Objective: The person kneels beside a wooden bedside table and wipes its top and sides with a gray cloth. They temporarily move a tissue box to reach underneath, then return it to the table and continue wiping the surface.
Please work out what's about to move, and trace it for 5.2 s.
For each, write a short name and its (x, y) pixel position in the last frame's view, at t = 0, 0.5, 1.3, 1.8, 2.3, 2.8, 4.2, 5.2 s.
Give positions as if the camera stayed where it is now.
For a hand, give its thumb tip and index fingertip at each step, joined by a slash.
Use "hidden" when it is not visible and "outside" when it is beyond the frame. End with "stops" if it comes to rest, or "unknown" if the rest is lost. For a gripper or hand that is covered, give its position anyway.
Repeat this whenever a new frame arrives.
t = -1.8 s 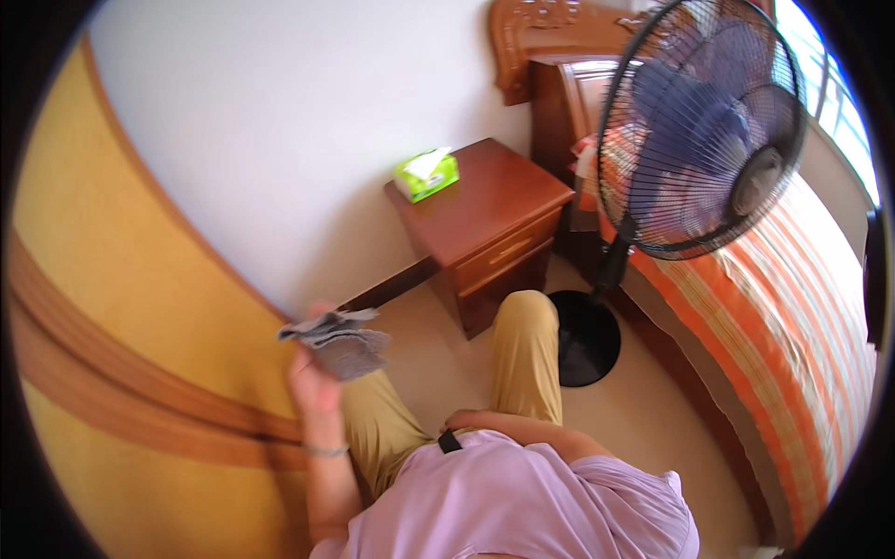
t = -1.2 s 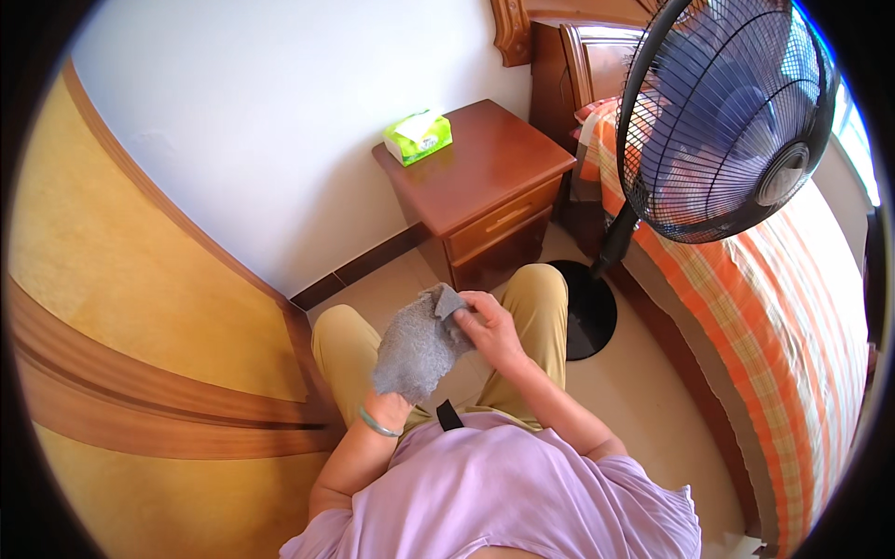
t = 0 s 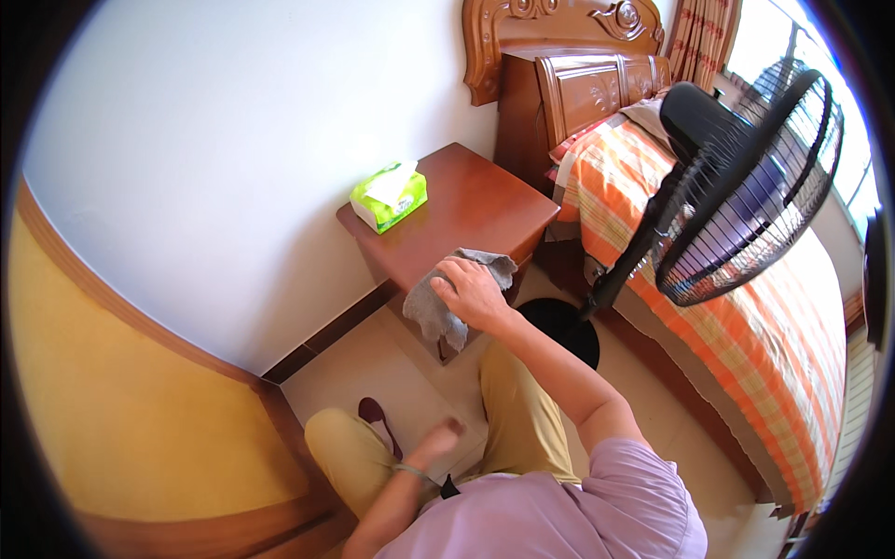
gray cloth: (453, 295) (468, 282) (462, 278) (519, 218) (468, 250) (461, 247) (409, 223) (419, 240)
green tissue pack: (389, 196) (389, 196) (389, 196) (398, 203) (361, 200) (357, 206) (329, 218) (341, 221)
left hand: (455, 425)/(451, 428) (461, 485)/(451, 486) (390, 243)/(348, 219) (395, 224)/(365, 195) (350, 213)/(335, 203) (340, 217)/(333, 208) (304, 234)/(306, 218) (310, 236)/(317, 220)
right hand: (433, 289)/(438, 268) (450, 288)/(462, 258) (449, 281)/(461, 251) (507, 205)/(529, 191) (449, 248)/(463, 222) (442, 248)/(453, 220) (373, 248)/(380, 220) (402, 239)/(416, 214)

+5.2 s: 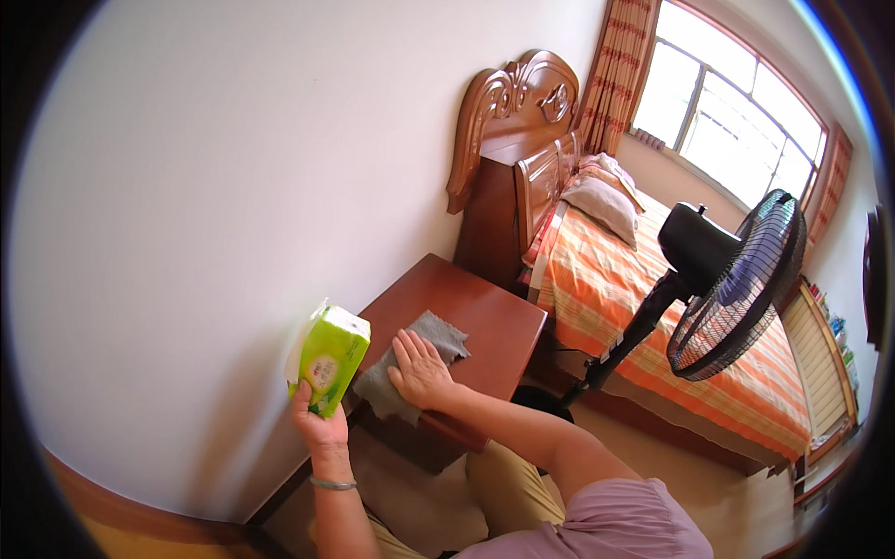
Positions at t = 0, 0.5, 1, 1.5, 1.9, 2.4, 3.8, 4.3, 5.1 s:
gray cloth: (410, 366) (421, 285) (397, 325) (463, 402) (443, 374) (431, 296) (465, 413) (491, 325) (453, 301)
green tissue pack: (329, 359) (332, 366) (318, 363) (315, 369) (361, 354) (370, 321) stops
left hand: (300, 383)/(300, 360) (296, 393)/(300, 371) (286, 387)/(290, 365) (286, 385)/(284, 365) (338, 373)/(326, 352) (378, 344)/(323, 335) (381, 363)/(339, 365) (379, 369)/(339, 368) (386, 368)/(343, 371)
right hand: (392, 369)/(399, 337) (408, 275)/(421, 258) (377, 321)/(391, 298) (446, 413)/(447, 380) (430, 373)/(433, 342) (412, 294)/(420, 274) (454, 424)/(465, 392) (481, 312)/(493, 294) (448, 290)/(454, 272)

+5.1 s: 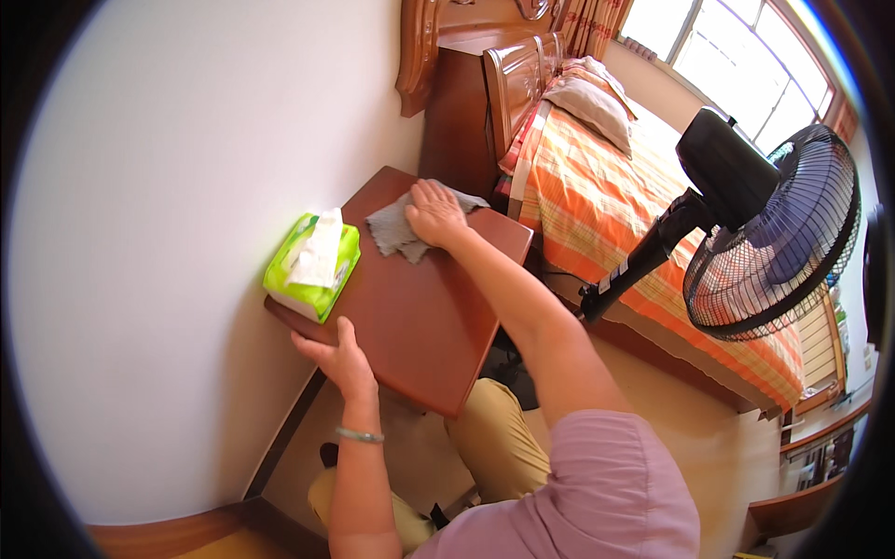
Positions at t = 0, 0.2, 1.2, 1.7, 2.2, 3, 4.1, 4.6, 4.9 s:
gray cloth: (418, 221) (454, 259) (484, 222) (451, 331) (424, 240) (424, 318) (403, 388) (334, 353) (356, 374)
left hand: (340, 317)/(295, 325) (338, 315)/(296, 324) (337, 319)/(294, 325) (338, 311)/(294, 321) (335, 322)/(299, 328) (336, 313)/(300, 321) (411, 387)/(386, 373) (342, 342)/(328, 340) (359, 361)/(362, 354)
right hand: (411, 208)/(417, 185) (438, 256)/(444, 225) (493, 205)/(500, 205) (443, 333)/(447, 293) (412, 235)/(411, 208) (410, 314)/(401, 280) (447, 316)/(427, 285) (455, 324)/(434, 289) (454, 327)/(437, 292)

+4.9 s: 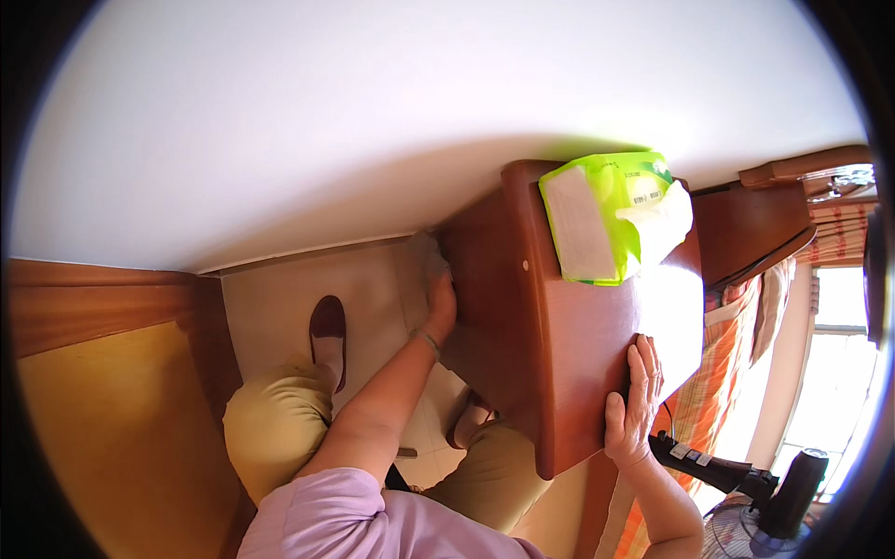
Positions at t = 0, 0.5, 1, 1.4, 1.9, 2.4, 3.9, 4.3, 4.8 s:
gray cloth: (429, 266) (426, 337) (479, 360) (485, 286) (420, 245) (442, 355) (590, 438) (562, 380) (639, 347)
left hand: (447, 260)/(452, 255) (442, 326)/(460, 325) (502, 377)/(508, 361) (509, 316)/(517, 292) (431, 247)/(447, 246) (449, 335)/(468, 331) (563, 341)/(578, 301) (561, 329)/(578, 293) (553, 336)/(572, 302)
right hand: (616, 395)/(636, 350) (612, 390)/(634, 346) (608, 377)/(631, 339) (609, 378)/(630, 339) (609, 390)/(632, 345) (603, 383)/(628, 343) (592, 440)/(596, 415) (560, 384)/(554, 347) (649, 347)/(639, 308)

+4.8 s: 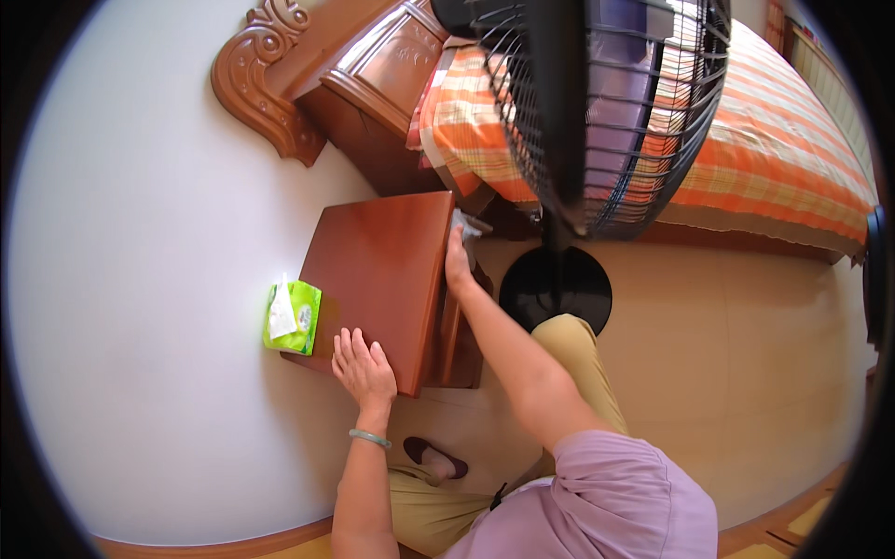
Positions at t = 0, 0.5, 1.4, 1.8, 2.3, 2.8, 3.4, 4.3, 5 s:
gray cloth: (466, 231) (468, 297) (465, 331) (479, 250) (471, 277) (460, 355) (457, 328) (488, 275) (461, 363)
left hand: (373, 347)/(354, 333) (376, 340)/(357, 325) (380, 339)/(359, 325) (383, 344)/(362, 329) (384, 338)/(362, 325) stops
right hand: (454, 229)/(434, 230) (457, 290)/(441, 294) (456, 324)/(442, 326) (475, 237)/(459, 247) (469, 263)/(453, 272) (452, 348)/(441, 352) (438, 327)/(420, 332) (468, 276)/(449, 281) (470, 342)/(450, 344)

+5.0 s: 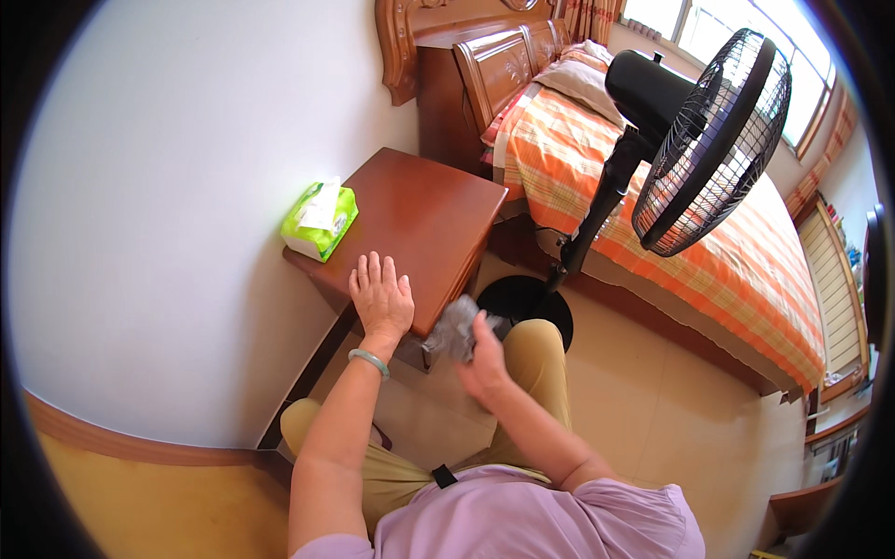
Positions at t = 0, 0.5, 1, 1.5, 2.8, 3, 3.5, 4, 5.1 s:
gray cloth: (459, 330) (466, 240) (466, 184) (394, 160) (443, 253) (424, 266) (424, 209) (384, 171) (430, 272)
left hand: (400, 278)/(383, 257) (403, 284)/(384, 262) (413, 292)/(394, 265) (417, 296)/(399, 268) (391, 270)/(376, 248) (373, 270)/(362, 248) (361, 265)/(351, 251) (368, 269)/(358, 256) (352, 262)/(343, 246)
right hand: (476, 314)/(454, 310) (454, 239)/(459, 235) (451, 185)/(461, 172) (389, 150)/(404, 163) (426, 292)/(426, 258) (408, 324)/(405, 288) (404, 235)/(409, 208) (368, 176)/(379, 158) (387, 321)/(402, 295)

